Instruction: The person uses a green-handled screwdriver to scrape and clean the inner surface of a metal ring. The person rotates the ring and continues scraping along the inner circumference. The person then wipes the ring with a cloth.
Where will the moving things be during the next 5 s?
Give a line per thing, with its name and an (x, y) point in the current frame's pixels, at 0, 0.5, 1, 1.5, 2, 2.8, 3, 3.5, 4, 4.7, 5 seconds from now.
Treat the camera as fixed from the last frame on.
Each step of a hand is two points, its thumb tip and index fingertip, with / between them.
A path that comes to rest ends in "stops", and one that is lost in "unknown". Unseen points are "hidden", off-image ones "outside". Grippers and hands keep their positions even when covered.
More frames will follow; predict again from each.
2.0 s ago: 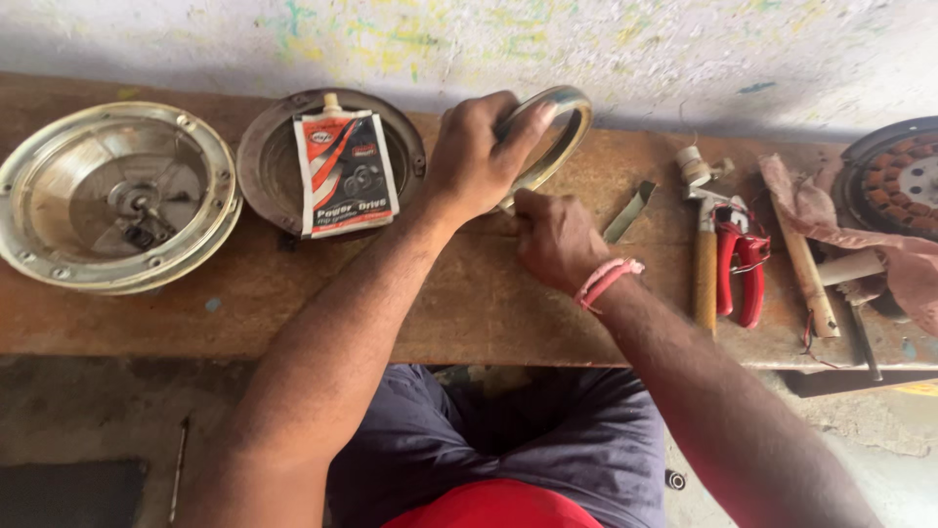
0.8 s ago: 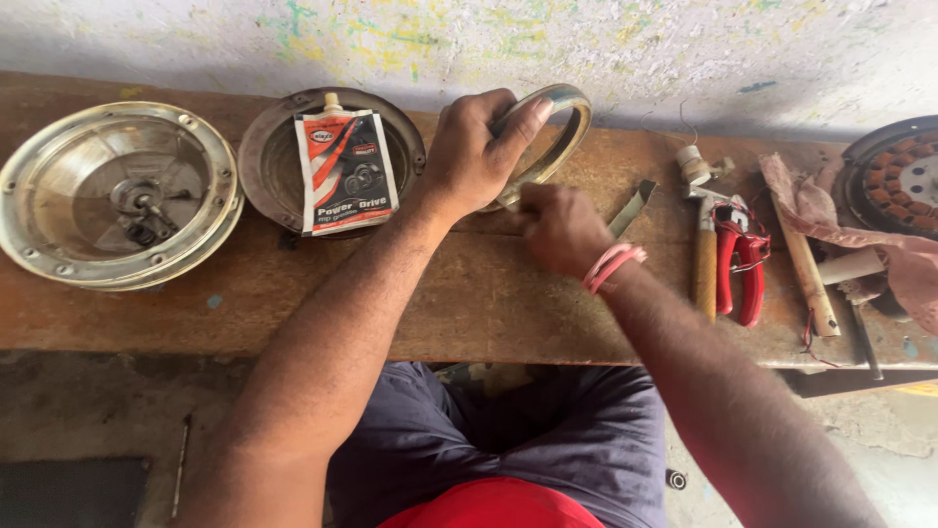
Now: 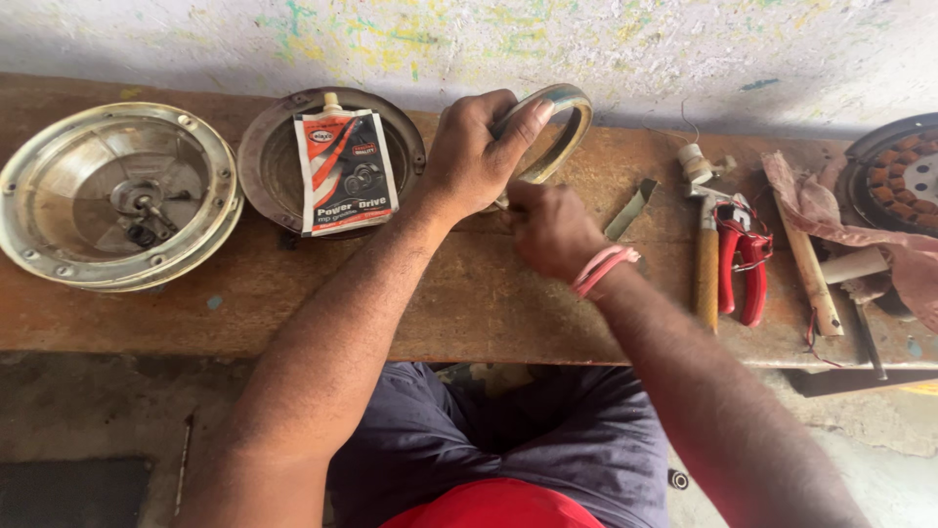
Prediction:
green-handled screwdriver: (554, 241) (551, 243) (572, 231) (554, 254) (557, 252) (561, 249) (558, 249) (553, 247) (558, 248) (562, 243) (550, 261)
right hand: (528, 205)/(519, 220) (532, 215)/(523, 211) (540, 205)/(538, 214) (509, 216)/(522, 231) (541, 231)/(537, 209) (534, 224)/(532, 220) (537, 225)/(536, 215) (530, 214)/(525, 221) (526, 215)/(524, 216) (526, 208)/(531, 218) (499, 220)/(513, 232)

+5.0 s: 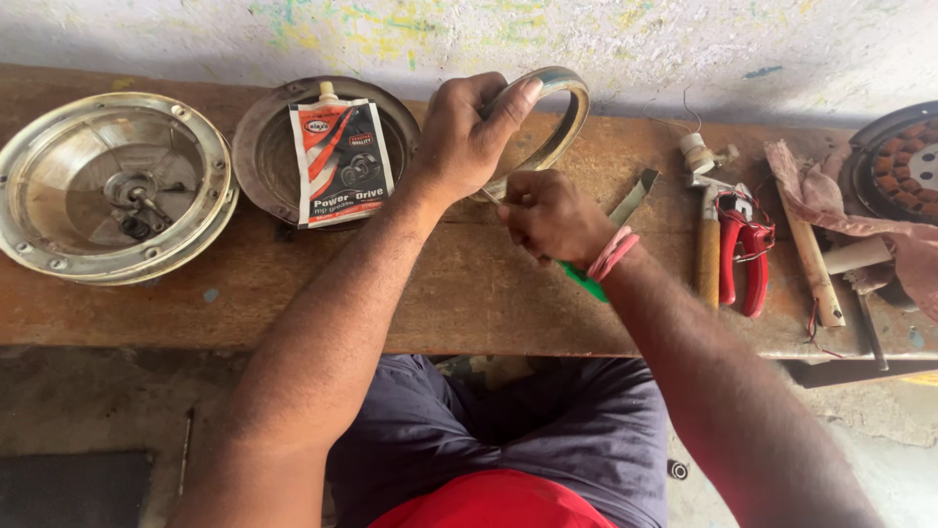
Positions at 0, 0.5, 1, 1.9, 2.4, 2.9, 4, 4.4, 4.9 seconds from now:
metal ring: (531, 133) (529, 135) (521, 133) (520, 136) (510, 128) stops
green-handled screwdriver: (550, 252) (575, 219) (623, 284) stops
small grey-green strip of abrasive cloth: (633, 198) (633, 198) (633, 198) (512, 182) (500, 191) (486, 200) hidden hidden hidden
left hand: (535, 91)/(502, 134) (533, 94)/(501, 137) (522, 90)/(501, 135) (509, 98)/(506, 128) (478, 87)/(480, 106) (480, 87)/(488, 107) (496, 88)/(494, 114) (502, 90)/(496, 120) (495, 82)/(494, 111)
right hand: (499, 211)/(513, 224) (537, 188)/(530, 184) (587, 266)/(593, 259) (522, 193)/(519, 191) (476, 191)/(460, 184) (459, 192)/(458, 177) (555, 141)/(541, 135) (518, 204)/(512, 187) (491, 201)/(467, 187)

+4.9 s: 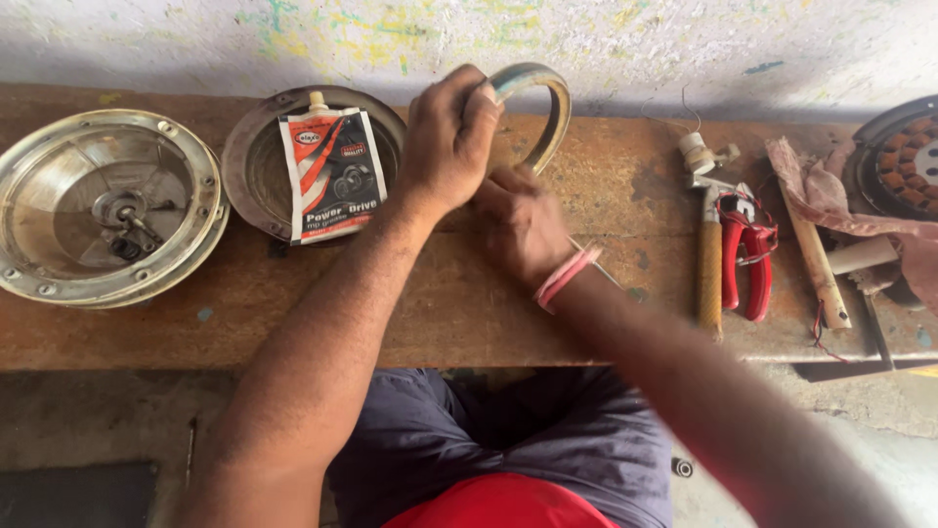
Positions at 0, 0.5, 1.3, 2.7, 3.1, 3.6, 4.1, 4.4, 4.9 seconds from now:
left hand: (489, 85)/(489, 114) (488, 90)/(489, 119) (501, 90)/(493, 122) (510, 103)/(501, 126) (510, 100)/(501, 129) (507, 95)/(497, 121) (509, 95)/(498, 124) (505, 93)/(498, 119) (508, 98)/(501, 128)
right hand: (489, 205)/(464, 191) (466, 196)/(462, 192) (518, 176)/(501, 173) (485, 209)/(483, 207) (490, 198)/(485, 196) (510, 193)/(500, 183) (514, 184)/(506, 177) (486, 201)/(481, 198) (488, 199)/(487, 205)

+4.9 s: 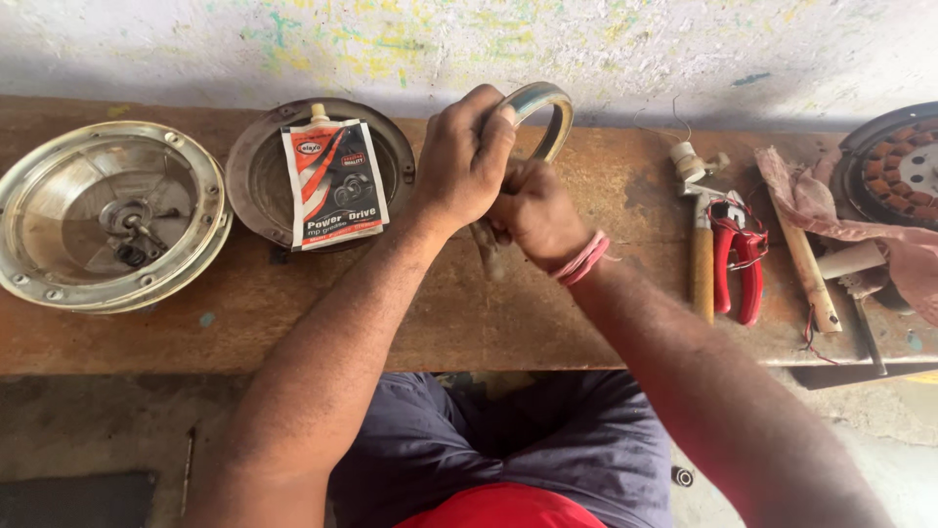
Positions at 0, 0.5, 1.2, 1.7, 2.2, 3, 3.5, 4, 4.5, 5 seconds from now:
green-handled screwdriver: hidden hidden hidden (626, 304) (626, 297) (617, 216) (604, 210) (604, 214) (564, 245) (591, 231)
small grey-green strip of abrasive cloth: (487, 249) (483, 242) (574, 218) (641, 200) (641, 179) stops
left hand: (504, 109)/(498, 139) (509, 114)/(501, 130) (507, 109)/(499, 131) (538, 137)/(524, 142) (535, 147)/(522, 161) (523, 129)/(520, 156) (544, 127)/(543, 113) (534, 128)/(536, 114) (517, 131)/(519, 113) (513, 136)/(518, 116)
right hand: (486, 208)/(484, 213) (485, 208)/(481, 221) (482, 213)/(486, 203) (655, 162)/(653, 148) (595, 273)/(594, 263) (576, 188)/(576, 187) (560, 186)/(560, 186) (540, 197)/(542, 197) (524, 217)/(518, 215) (538, 209)/(537, 209)

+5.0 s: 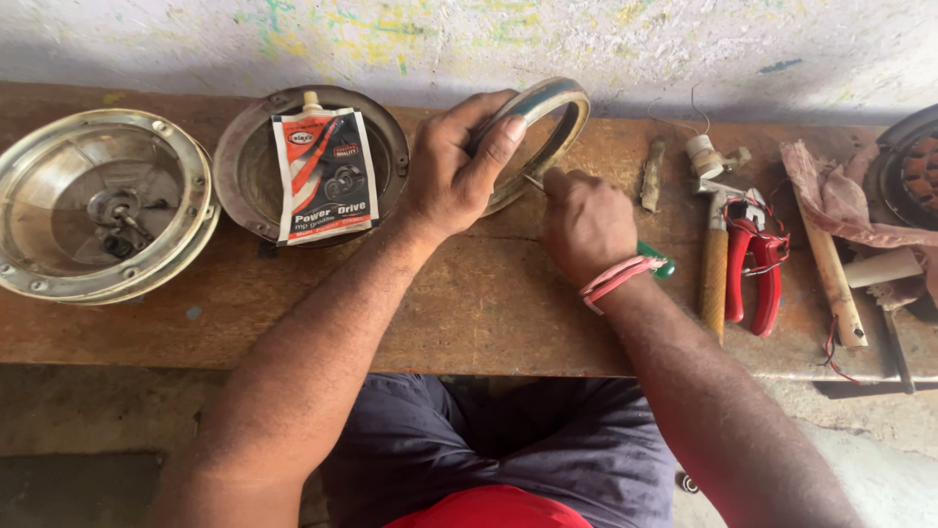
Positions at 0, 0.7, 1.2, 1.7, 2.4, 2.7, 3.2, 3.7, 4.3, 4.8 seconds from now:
green-handled screwdriver: (601, 227) (589, 236) (582, 239) (589, 237) (595, 238) (597, 235) (592, 235) (549, 245) (551, 244) (575, 229)
right hand: (546, 203)/(544, 203) (526, 213)/(527, 208) (525, 221)/(525, 205) (538, 209)/(534, 201) (549, 215)/(540, 198) (546, 218)/(540, 201) (533, 222)/(532, 201) (511, 224)/(508, 205) (517, 217)/(514, 219) (526, 217)/(516, 207)

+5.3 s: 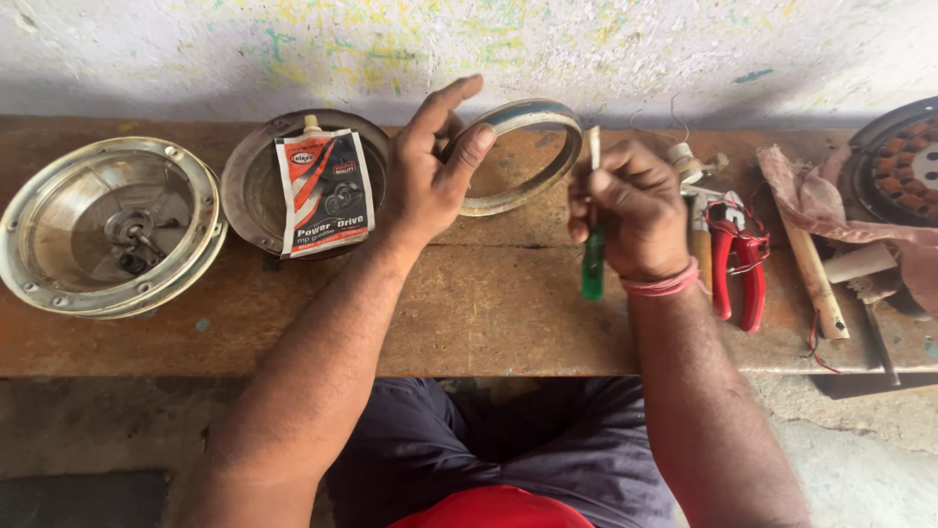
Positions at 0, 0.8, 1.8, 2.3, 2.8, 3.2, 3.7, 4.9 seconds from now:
metal ring: (513, 157) (524, 153) (524, 131) (523, 144) (510, 148) (505, 147) stops
green-handled screwdriver: (594, 217) (541, 201) (458, 224) (452, 238) (430, 230) (426, 233) (456, 259) (462, 265)
left hand: (489, 132)/(479, 81) (502, 189)/(486, 128) (465, 240)/(458, 208) (453, 249)/(447, 221) (451, 225)/(464, 164) (451, 224)/(457, 168) (477, 246)/(487, 185) (487, 232)/(495, 182)
right hand: (590, 175)/(589, 177) (563, 181)/(561, 175) (540, 109)/(568, 125) (557, 86)/(564, 135) (523, 100)/(558, 142) (512, 105)/(547, 143) stops

